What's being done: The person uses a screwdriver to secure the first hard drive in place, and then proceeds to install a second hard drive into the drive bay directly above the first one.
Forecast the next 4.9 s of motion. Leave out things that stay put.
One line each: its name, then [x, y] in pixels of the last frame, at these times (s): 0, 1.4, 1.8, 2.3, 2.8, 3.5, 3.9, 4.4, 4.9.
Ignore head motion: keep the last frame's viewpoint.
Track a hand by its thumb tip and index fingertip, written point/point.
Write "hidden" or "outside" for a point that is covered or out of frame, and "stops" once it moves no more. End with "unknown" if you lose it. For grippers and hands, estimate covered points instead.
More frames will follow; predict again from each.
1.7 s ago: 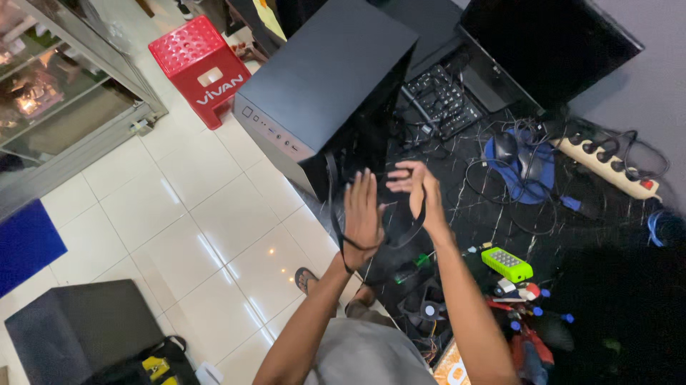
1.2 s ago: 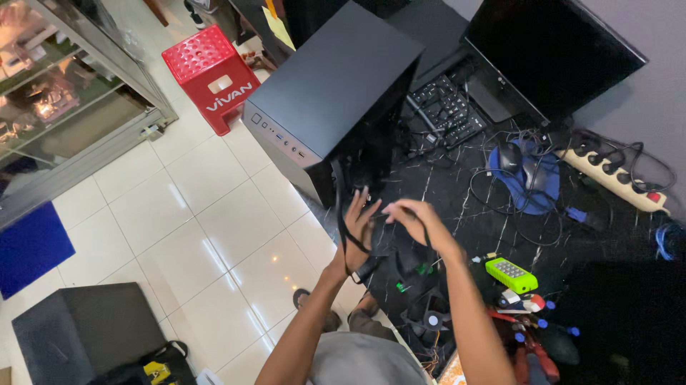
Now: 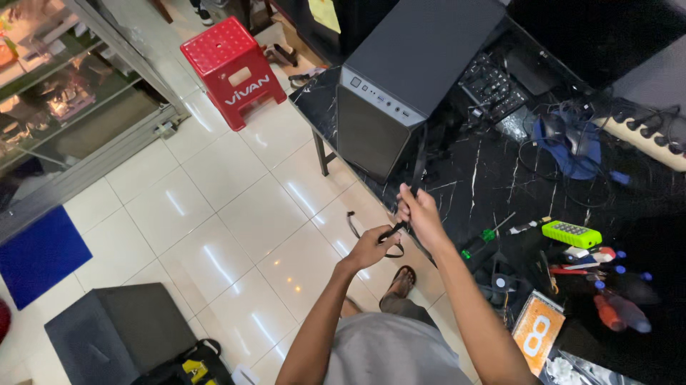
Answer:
flat black power cable bundle: [401, 219] [393, 225] [404, 228] [407, 228] [407, 219] [422, 220] [420, 222] [422, 224] [428, 221]
left hand: [403, 241]/[400, 246] [390, 235]/[395, 233] [402, 236]/[401, 237] [407, 238]/[409, 241] [420, 243]/[408, 242] [422, 248]/[415, 254] [421, 247]/[421, 250] [425, 243]/[419, 242] [426, 236]/[433, 252]
right hand: [402, 190]/[398, 202] [388, 238]/[388, 222] [398, 232]/[397, 233] [402, 229]/[406, 237] [407, 220]/[407, 225] [433, 204]/[421, 223] [424, 194]/[423, 218] [428, 222]/[410, 221] [430, 225]/[424, 226]

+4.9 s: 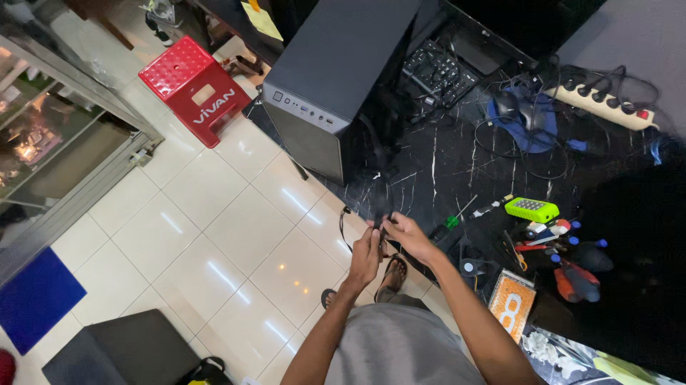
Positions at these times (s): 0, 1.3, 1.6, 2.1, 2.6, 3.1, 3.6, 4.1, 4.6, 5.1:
flat black power cable bundle: [378, 219] [348, 213] [348, 191] stops
short black cable with silver-white connectors: [377, 176] [377, 176] [399, 182] [428, 184] [432, 182] [420, 175] [399, 180] [406, 182] [410, 179] [415, 169]
thin black cable: hidden hidden hidden hidden hidden hidden hidden [422, 117] [429, 137] [422, 140]
left hand: [377, 235]/[388, 249] [361, 223]/[349, 217] [402, 221]/[386, 207] [420, 202]/[425, 179] [439, 194]/[438, 181] [429, 183]/[422, 177] [405, 179]/[408, 180] [407, 194]/[411, 187] [415, 185]/[417, 179] [420, 176]/[421, 174]
right hand: [379, 223]/[375, 226] [382, 185]/[376, 163] [401, 188]/[394, 183] [425, 199]/[421, 187] [439, 187]/[434, 171] [435, 191]/[430, 183] [405, 208]/[403, 191] [435, 124]/[441, 98] [439, 136]/[438, 124] [435, 115]/[434, 108]

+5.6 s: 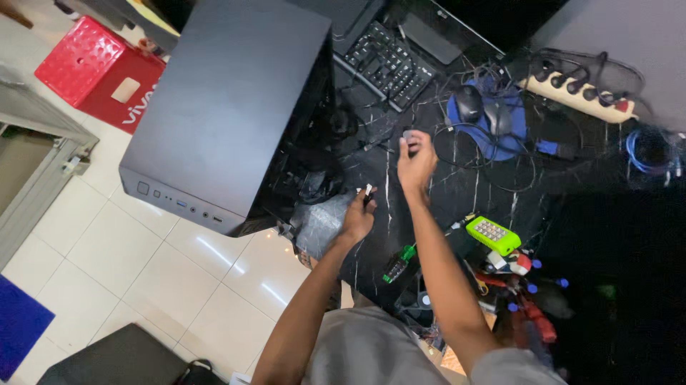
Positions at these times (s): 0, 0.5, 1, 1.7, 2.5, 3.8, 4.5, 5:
short black cable with silver-white connectors: [368, 196] [380, 195] [344, 202] [349, 204] [348, 199] [369, 209] [347, 202] [348, 198]
small gray plastic piece: [408, 136] [453, 185] [466, 192] stops
thin black cable: [377, 143] [377, 143] [375, 146] [403, 171] hidden [420, 169] [420, 169] [385, 159]
left hand: [375, 202]/[379, 188] [387, 199]/[391, 185] [354, 202]/[358, 195] [358, 207]/[365, 203] [350, 207]/[357, 207] [379, 214]/[384, 210] [357, 207]/[363, 201] [355, 207]/[354, 197]
right hand: [403, 142]/[411, 136] [442, 191]/[458, 179] [378, 159]/[377, 146] [415, 185]/[409, 175] [368, 121]/[366, 101] [428, 170]/[416, 161] [357, 156]/[364, 122] [385, 130]/[383, 126]

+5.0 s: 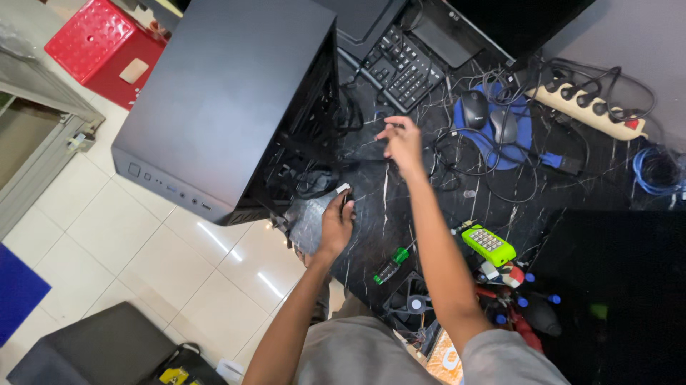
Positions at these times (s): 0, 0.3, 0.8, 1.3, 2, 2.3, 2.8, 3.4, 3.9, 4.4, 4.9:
short black cable with silver-white connectors: [345, 195] [345, 197] [343, 231] [337, 234] [331, 210] [342, 216] [334, 219] [342, 230] [334, 239] [326, 229] [326, 229]
thin black cable: [384, 158] [391, 163] [415, 169] [403, 171] stops
left hand: [351, 204]/[351, 194] [350, 210]/[354, 198] [350, 235]/[351, 231] [341, 240]/[350, 234] [336, 223]/[344, 214] [348, 225]/[355, 216] [337, 232]/[345, 222] [357, 236]/[354, 238] [348, 250]/[341, 242] [398, 241]/[386, 221] [401, 182]/[423, 166]
right hand: [388, 128]/[387, 124] [401, 140]/[397, 132] [444, 147]/[443, 137] [374, 191]/[374, 176] [362, 190]/[360, 178] [366, 194]/[366, 191] [365, 142]/[367, 137] [398, 154]/[375, 183] [355, 134]/[356, 131] [462, 179]/[451, 154] [404, 271]/[388, 246]

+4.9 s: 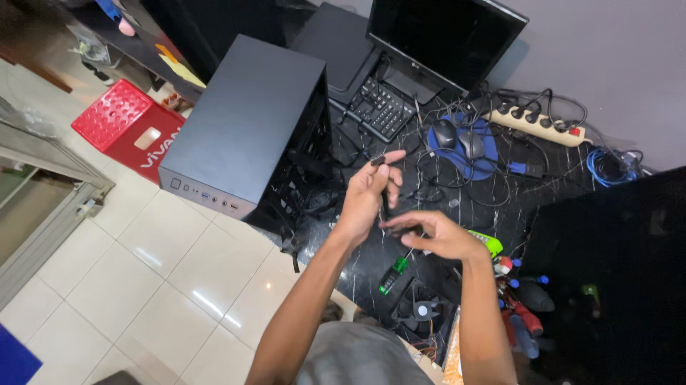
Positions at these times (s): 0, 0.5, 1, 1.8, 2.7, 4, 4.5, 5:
short black cable with silver-white connectors: [332, 223] [332, 223] [336, 234] [320, 229] [318, 225] [329, 245] [340, 255] [339, 245]
left hand: [387, 171]/[402, 158] [388, 222]/[386, 215] [348, 238]/[335, 235] [323, 242]/[327, 221] [318, 225]/[322, 213] [335, 245]/[330, 244] [349, 262]/[343, 251] [357, 279]/[354, 260]
right hand: [400, 246]/[385, 230] [387, 196]/[378, 197] [373, 222]/[376, 241] [363, 225]/[355, 219] [340, 235]/[345, 223] [357, 250]/[354, 240] [347, 245]/[347, 237] [350, 253]/[357, 243]

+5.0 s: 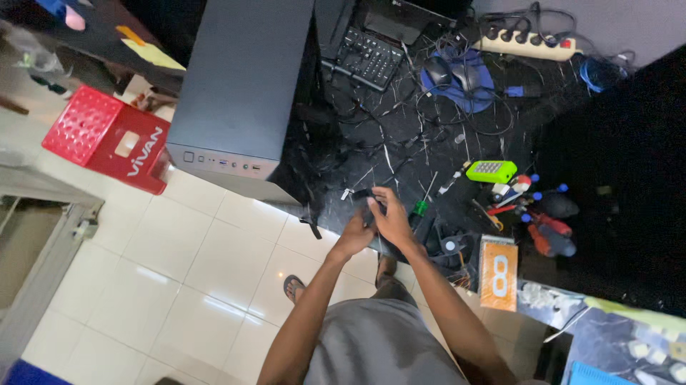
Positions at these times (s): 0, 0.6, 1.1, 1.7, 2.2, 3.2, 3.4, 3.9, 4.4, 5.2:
black computer tower case: [244, 98] [237, 109] [235, 98] [242, 95] [248, 95] [275, 91] [270, 90] [259, 84] stops
short black cable with silver-white connectors: [359, 196] [280, 219] hidden hidden hidden hidden hidden hidden hidden hidden
left hand: [382, 226]/[375, 210] [211, 194]/[170, 150] [232, 196]/[204, 143] [289, 182]/[237, 166] [280, 175]/[252, 160] [203, 135]/[206, 115] [211, 154]/[199, 127] [282, 209]/[256, 182] [389, 248]/[387, 231] [446, 279]/[462, 223]
right hand: [371, 202]/[375, 192] [280, 192]/[286, 160] [243, 169]/[268, 135] [318, 103]/[305, 89] [335, 81]/[344, 64] [282, 145]/[343, 140] [294, 132]/[357, 114] [294, 169]/[336, 165] [408, 231]/[432, 227] [472, 265]/[481, 269]

